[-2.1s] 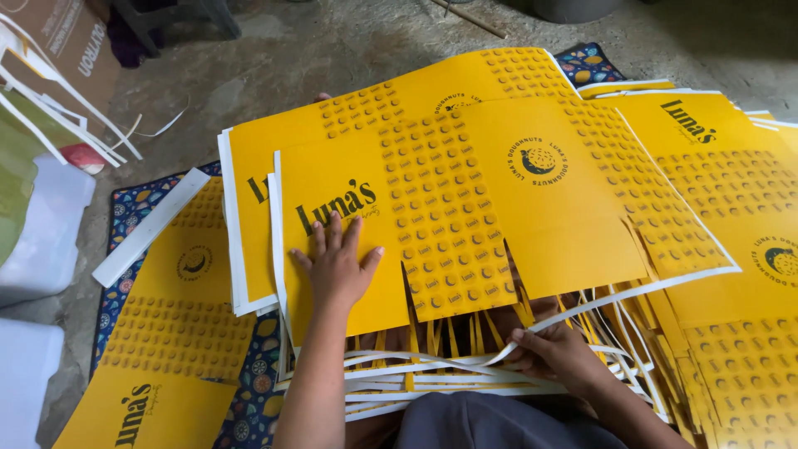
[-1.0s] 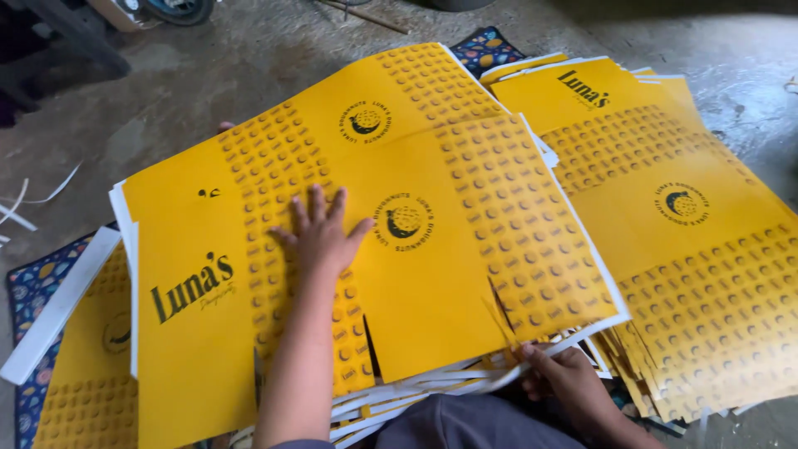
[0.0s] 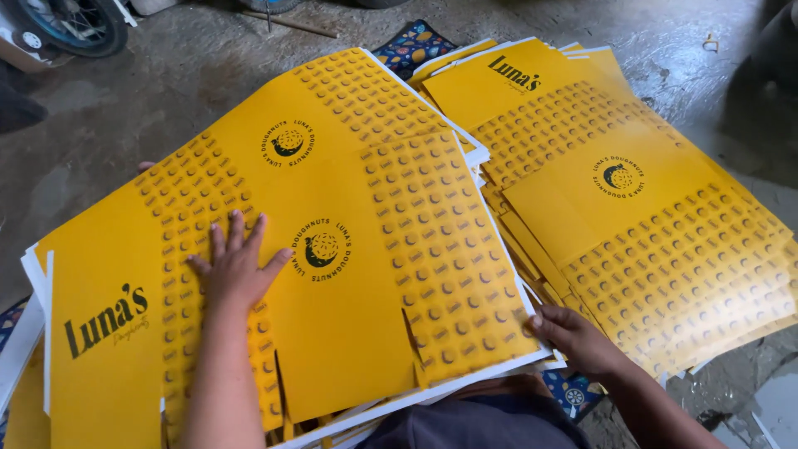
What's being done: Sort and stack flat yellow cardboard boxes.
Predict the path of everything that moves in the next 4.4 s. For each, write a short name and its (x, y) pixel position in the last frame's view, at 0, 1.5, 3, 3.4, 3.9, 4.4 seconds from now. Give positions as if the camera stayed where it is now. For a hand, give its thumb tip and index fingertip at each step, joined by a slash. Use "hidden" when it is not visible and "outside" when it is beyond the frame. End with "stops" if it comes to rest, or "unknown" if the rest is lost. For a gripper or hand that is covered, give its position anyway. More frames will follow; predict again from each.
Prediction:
yellow flat cardboard box: (274, 284) (273, 274) (268, 274) (265, 271) (264, 272) (360, 212)
left hand: (289, 247)/(260, 214) (289, 246)/(264, 214) (285, 247)/(261, 214) (283, 246)/(259, 213) (283, 248)/(259, 213) (333, 255)/(309, 204)
right hand: (529, 322)/(534, 339) (503, 264)/(501, 262) (491, 186)/(481, 194) (470, 148)/(465, 161) (504, 207)/(495, 194) (556, 248)/(549, 246)

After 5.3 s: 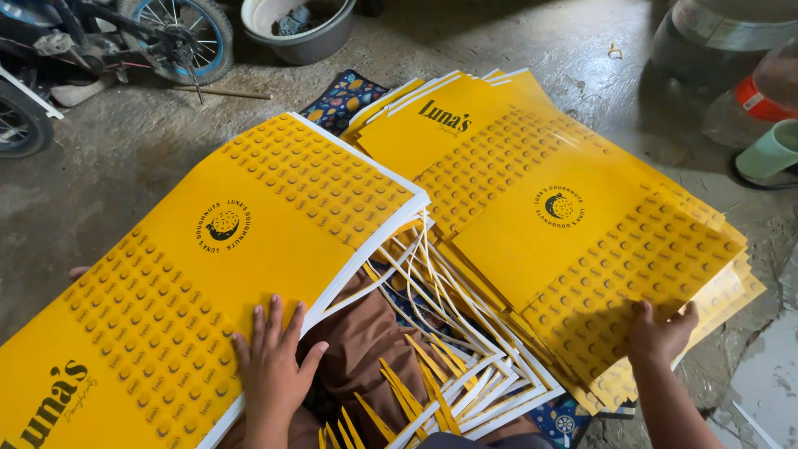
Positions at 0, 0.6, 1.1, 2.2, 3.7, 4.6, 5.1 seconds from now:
yellow flat cardboard box: (549, 193) (530, 220) (296, 389) stops
yellow flat cardboard box: (187, 274) (187, 274) (187, 274) (171, 334) (230, 346) (220, 339) (233, 321)
left hand: (325, 344)/(302, 303) (297, 373)/(265, 342) (237, 433)/(205, 412) outside outside outside outside
right hand: (642, 304)/(690, 306) (566, 329)/(576, 306) (444, 308)/(434, 277) (298, 350)/(275, 349) (256, 350)/(223, 337) (216, 371)/(196, 355) (195, 353)/(186, 330)

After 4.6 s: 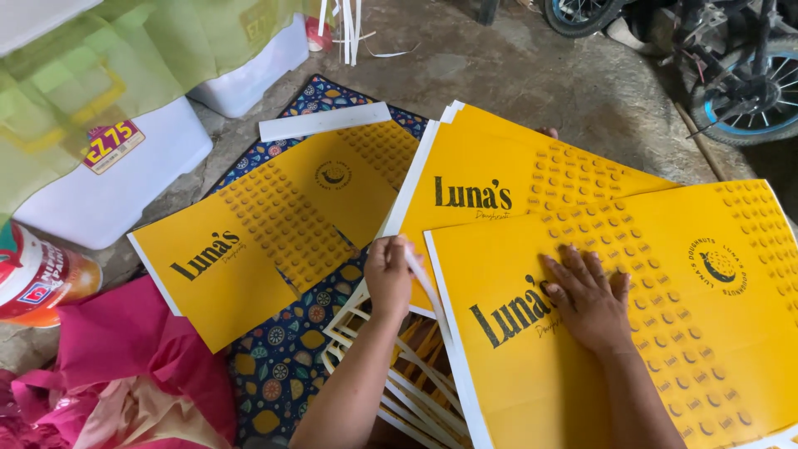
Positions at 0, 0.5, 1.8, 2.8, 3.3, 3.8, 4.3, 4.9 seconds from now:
yellow flat cardboard box: (661, 312) (666, 311) (695, 315) (698, 331) (704, 342) (699, 351) (685, 379) (669, 391)
left hand: (401, 240)/(401, 241) (450, 297)/(435, 262) (442, 336)/(431, 308) (550, 265)/(541, 222) (553, 270)/(543, 227) (553, 272)/(541, 226) (537, 278)/(536, 235) (523, 258)/(513, 235)
right hand: (548, 282)/(545, 256) (549, 256)/(553, 236) (556, 248)/(561, 228) (510, 408)/(478, 419) (507, 426)/(485, 432) (608, 443)/outside outside outside

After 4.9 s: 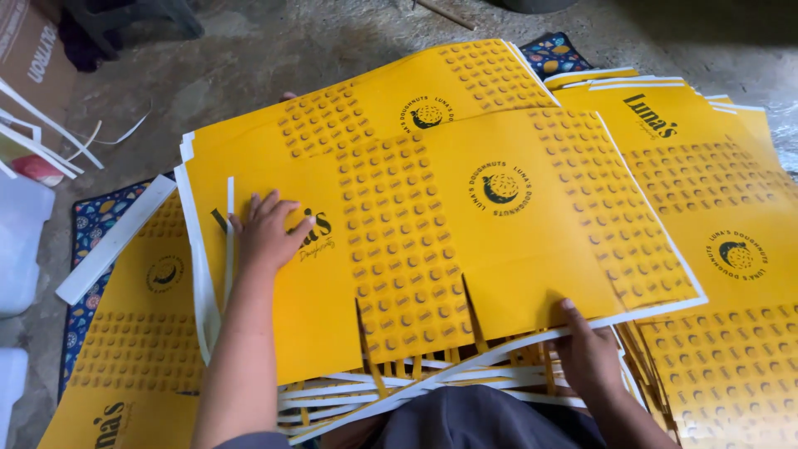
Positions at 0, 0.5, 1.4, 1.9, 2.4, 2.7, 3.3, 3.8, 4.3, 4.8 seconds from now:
yellow flat cardboard box: (446, 231) (426, 237) (383, 240) (382, 240) (377, 238) (377, 235) (370, 231) (369, 227) (354, 242) (464, 212)
left hand: (313, 220)/(299, 207) (420, 201)/(393, 163) (373, 210)/(355, 170) (369, 214)/(352, 174) (371, 208)/(353, 171) (371, 208)/(351, 172) (368, 209)/(349, 171) (366, 208)/(348, 172) (361, 217)/(346, 174) (403, 218)/(387, 159)
right hand: (564, 303)/(556, 314) (593, 334)/(581, 347) (616, 368)/(589, 378) (603, 374)/(604, 394) (596, 273)/(580, 283) (585, 274)/(583, 274) (585, 213)/(574, 216) (582, 184)/(576, 195) (627, 202)/(627, 197) (654, 272)/(647, 267)

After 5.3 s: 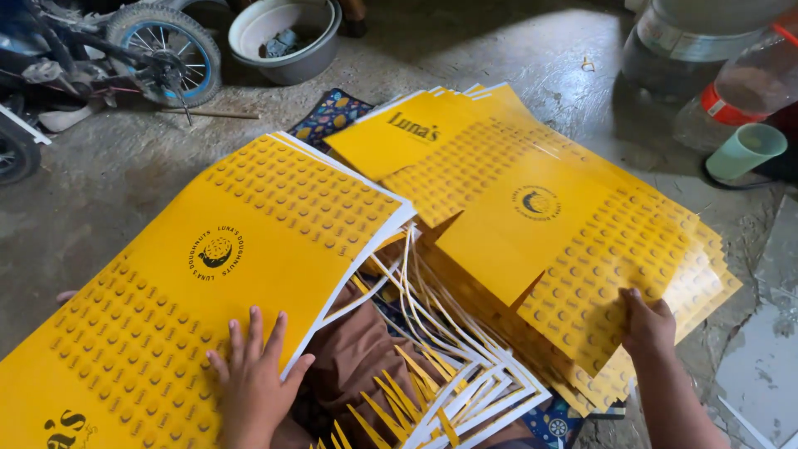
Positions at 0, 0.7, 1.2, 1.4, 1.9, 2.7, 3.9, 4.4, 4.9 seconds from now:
yellow flat cardboard box: (524, 200) (500, 212) (405, 307) stops
yellow flat cardboard box: (181, 299) (181, 299) (181, 299) (181, 299) (141, 351) (168, 365) (220, 307) (213, 310) (211, 322)
left hand: (310, 358)/(283, 315) (294, 400)/(244, 356) outside/(182, 425) outside outside outside outside outside outside
right hand: (631, 287)/(635, 295) (579, 291)/(604, 274) unknown

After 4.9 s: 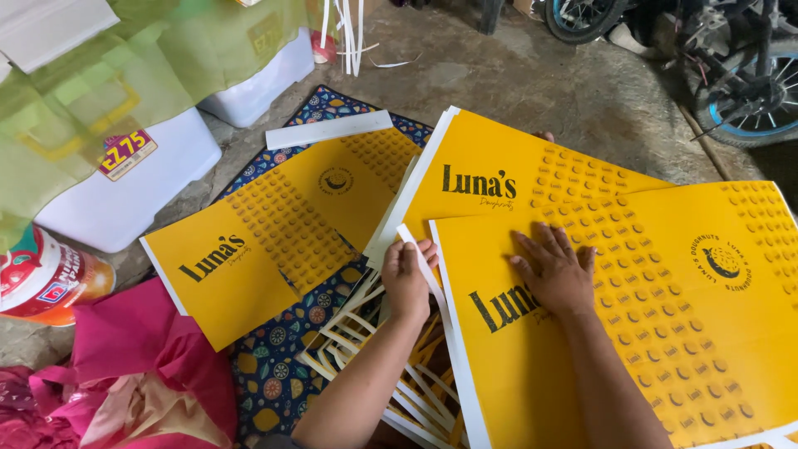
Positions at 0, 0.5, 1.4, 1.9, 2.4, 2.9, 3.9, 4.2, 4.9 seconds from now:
yellow flat cardboard box: (667, 306) (665, 299) (676, 314) (686, 322) (691, 342) (688, 348) (670, 371) (662, 373) (648, 380)
left hand: (410, 244)/(411, 242) (451, 320)/(444, 336) (431, 348)/(429, 344) (436, 382)/(415, 345) (508, 293)/(505, 250) (536, 283)/(527, 241) (536, 284)/(529, 241) (531, 285)/(528, 243) (516, 287)/(517, 246)
right hand: (511, 256)/(516, 233) (512, 255)/(517, 231) (527, 238)/(536, 221) (542, 230)/(552, 216) (489, 427)/(459, 428) (495, 424)/(479, 433) outside outside outside

